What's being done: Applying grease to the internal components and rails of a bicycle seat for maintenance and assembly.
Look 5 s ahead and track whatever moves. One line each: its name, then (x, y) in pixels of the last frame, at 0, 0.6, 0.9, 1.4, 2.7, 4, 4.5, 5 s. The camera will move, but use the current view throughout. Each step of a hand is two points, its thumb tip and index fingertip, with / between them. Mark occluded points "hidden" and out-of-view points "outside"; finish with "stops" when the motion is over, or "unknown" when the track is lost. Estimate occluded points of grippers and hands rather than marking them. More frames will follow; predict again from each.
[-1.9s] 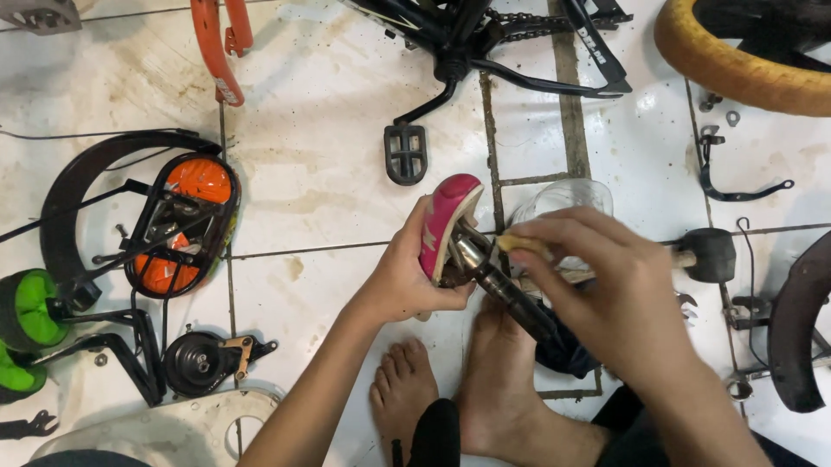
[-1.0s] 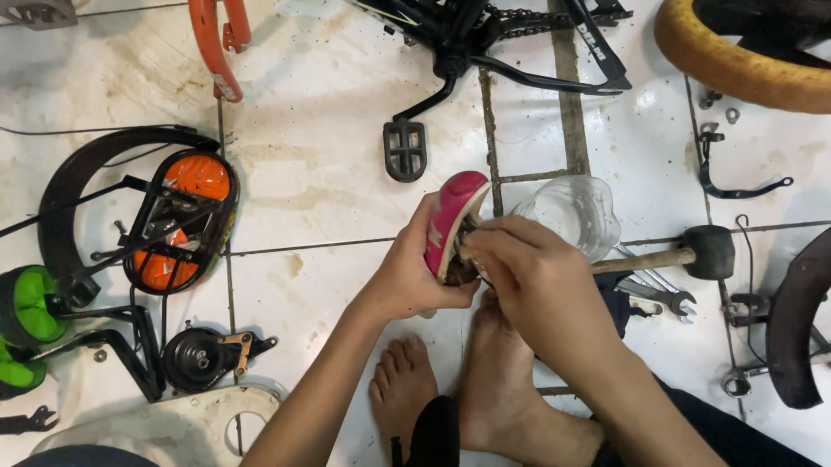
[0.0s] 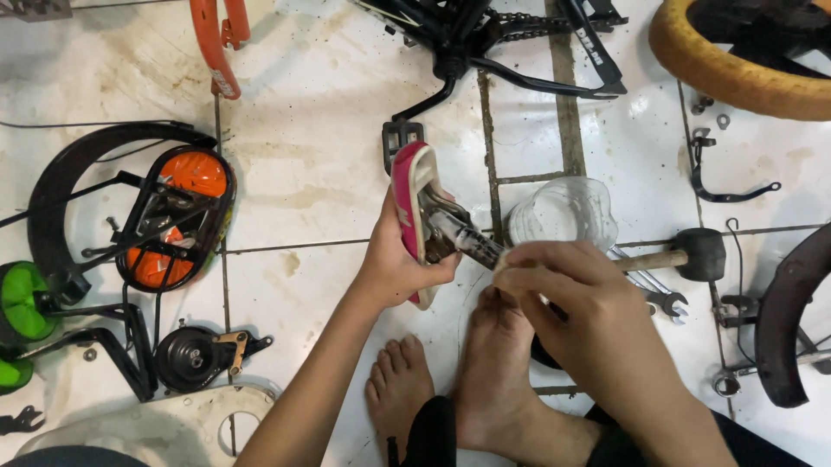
pink and white bicycle seat with post: (426, 221) (438, 218) (439, 216) (438, 258) (441, 302) (437, 299) (434, 296) (440, 296)
small yellow sponge piece: (501, 266) (515, 269) (521, 271) (512, 270) (456, 294) (451, 267) (444, 314) (458, 307)
left hand: (453, 260)/(430, 174) (465, 264)/(438, 181) (464, 261)/(440, 176) (444, 267)/(438, 218) (426, 242)/(457, 250) (418, 249)/(446, 252) (417, 243)/(455, 253) (420, 261)/(446, 260)
right hand: (519, 297)/(504, 279) (489, 270)/(475, 255) (533, 299)/(524, 281) (515, 293)/(517, 276) (464, 304)/(453, 302) (457, 287)/(458, 271) (459, 333)/(451, 318) (472, 328)/(464, 313)

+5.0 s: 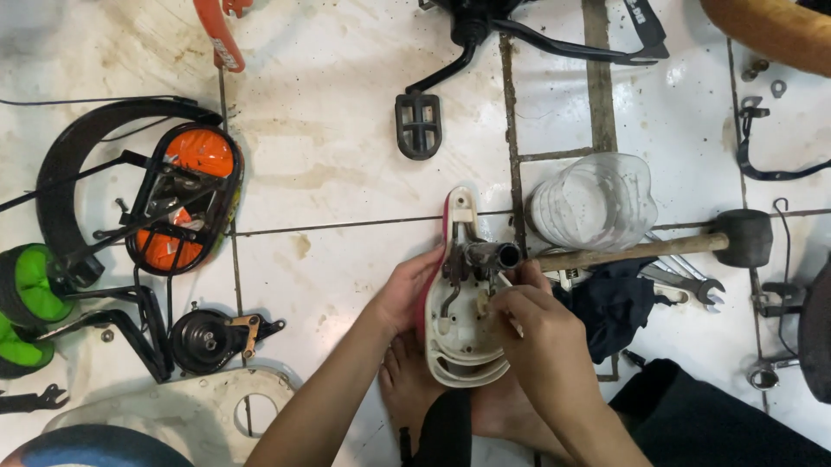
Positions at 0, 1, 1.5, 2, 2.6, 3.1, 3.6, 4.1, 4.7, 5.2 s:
small yellow sponge piece: (484, 304) (471, 316) (464, 322) (467, 331) hidden hidden hidden (457, 326) (459, 303) (482, 323)
right hand: (499, 326)/(491, 311) (478, 341)/(467, 339) (479, 339)/(468, 325) (487, 346)/(477, 339) (460, 352)/(448, 343) (446, 332)/(438, 306) (459, 345)/(447, 325) (475, 339)/(463, 321) (472, 332)/(465, 304) (490, 349)/(487, 328)

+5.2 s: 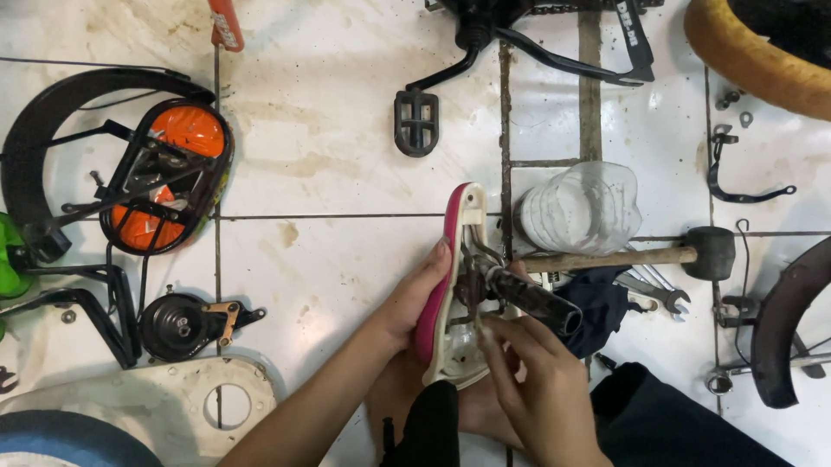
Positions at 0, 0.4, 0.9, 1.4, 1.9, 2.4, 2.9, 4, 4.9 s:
pink and white bicycle seat with post: (460, 283) (445, 262) (424, 254) (417, 253) (417, 253) (427, 271) (430, 301) (442, 296) (437, 297)
small yellow sponge piece: (480, 323) (476, 311) (463, 297) (460, 279) (463, 278) (488, 268) (459, 294) (531, 290) (589, 322)
left hand: (446, 254)/(470, 258) (443, 248)/(442, 192) (427, 247)/(409, 181) (419, 248)/(392, 191) (419, 251)/(386, 195) (443, 279)/(412, 217) (457, 318)/(436, 259) (461, 305)/(443, 246) (448, 281)/(450, 247)
right hand: (487, 350)/(485, 328) (474, 337)/(478, 323) (469, 315)/(471, 302) (462, 302)/(469, 283) (466, 300)/(473, 280) (490, 290)/(499, 271) (478, 323)/(473, 293) (538, 328)/(536, 298) (589, 330)/(601, 334)

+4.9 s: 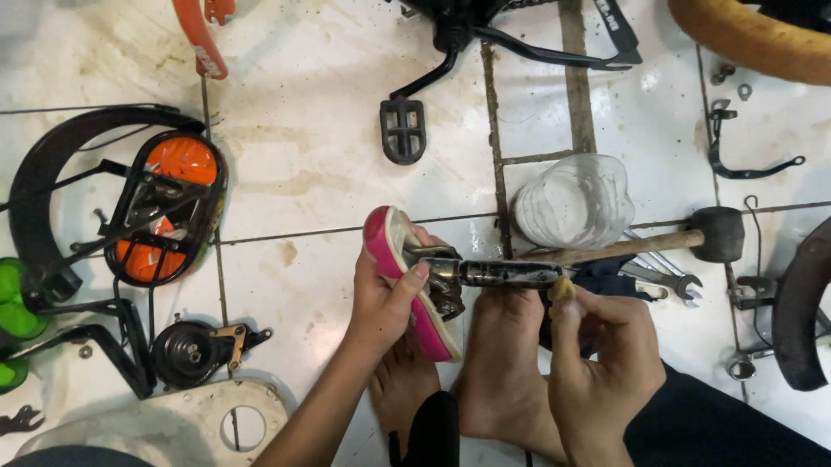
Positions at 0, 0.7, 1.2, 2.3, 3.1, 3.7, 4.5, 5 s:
pink and white bicycle seat with post: (415, 282) (414, 282) (432, 290) (431, 284) (425, 285) stops
small yellow sponge piece: (562, 289) (485, 296) (459, 290) (508, 291) hidden hidden hidden hidden
left hand: (425, 266)/(423, 233) (413, 261)/(406, 223) (409, 267)/(418, 217) (399, 239)/(431, 234) (380, 226)/(419, 225) (381, 220)/(419, 228) (379, 227)/(417, 224) (376, 229)/(415, 226)
right hand: (563, 297)/(574, 299) (502, 313)/(506, 303) (467, 315)/(466, 292) (528, 312)/(520, 289) (591, 224)/(578, 231) (556, 259)/(549, 249) (507, 266)/(486, 272) (596, 208)/(571, 215)

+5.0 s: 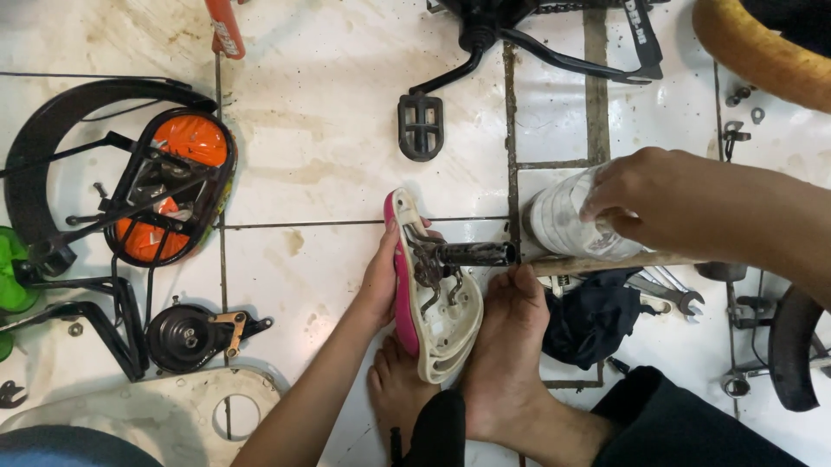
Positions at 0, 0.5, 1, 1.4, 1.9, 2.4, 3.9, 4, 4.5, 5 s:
pink and white bicycle seat with post: (431, 285) (431, 287) (433, 287) (425, 289) (429, 288) (430, 281) (448, 289) (450, 291) (450, 290) (451, 284)
left hand: (391, 225)/(429, 224) (392, 225)/(430, 224) (400, 230)/(429, 224) (406, 241)/(423, 218) (413, 227)/(426, 232) (403, 208)/(442, 215) (449, 229)/(472, 238) (454, 229)/(477, 235) (437, 220)/(469, 232) (435, 210)/(463, 221)
right hand: (623, 221)/(595, 226) (623, 228)/(605, 233) (625, 224)/(610, 217) (626, 223)/(595, 212) (613, 214)/(594, 205) (613, 218)/(597, 211) (470, 306)/(464, 290) (472, 301)/(465, 284) (478, 320)/(472, 302) (487, 309)/(484, 293)

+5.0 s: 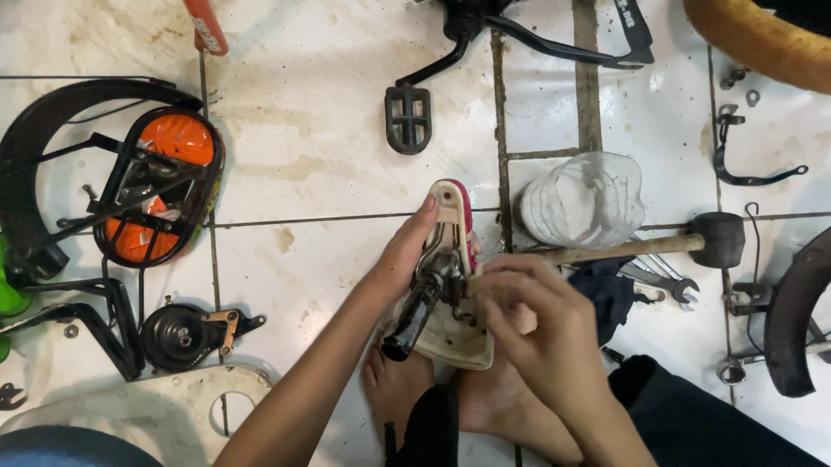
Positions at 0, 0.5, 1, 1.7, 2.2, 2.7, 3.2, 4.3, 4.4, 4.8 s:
pink and white bicycle seat with post: (447, 275) (443, 276) (436, 278) (435, 276) (434, 274) (430, 274) (432, 279) (425, 275) stops
small yellow sponge piece: (471, 287) (475, 293) (449, 303) (447, 300) (435, 303) hidden hidden (429, 303) (435, 304) (445, 315)
left hand: (429, 199)/(460, 209) (433, 206)/(443, 201) (422, 202)/(442, 208) (421, 201)/(443, 205) (420, 202)/(444, 205) (398, 210)/(444, 212) (419, 240)/(437, 212) (425, 237)/(407, 200) stops
right hand: (482, 303)/(479, 287) (472, 312)/(463, 298) (457, 314)/(453, 309) (453, 322)/(444, 314) (440, 321)/(434, 309) (447, 346)/(438, 330) (470, 306)/(474, 295) (433, 316)/(432, 302) (442, 317)/(437, 305) (454, 331)/(444, 321)

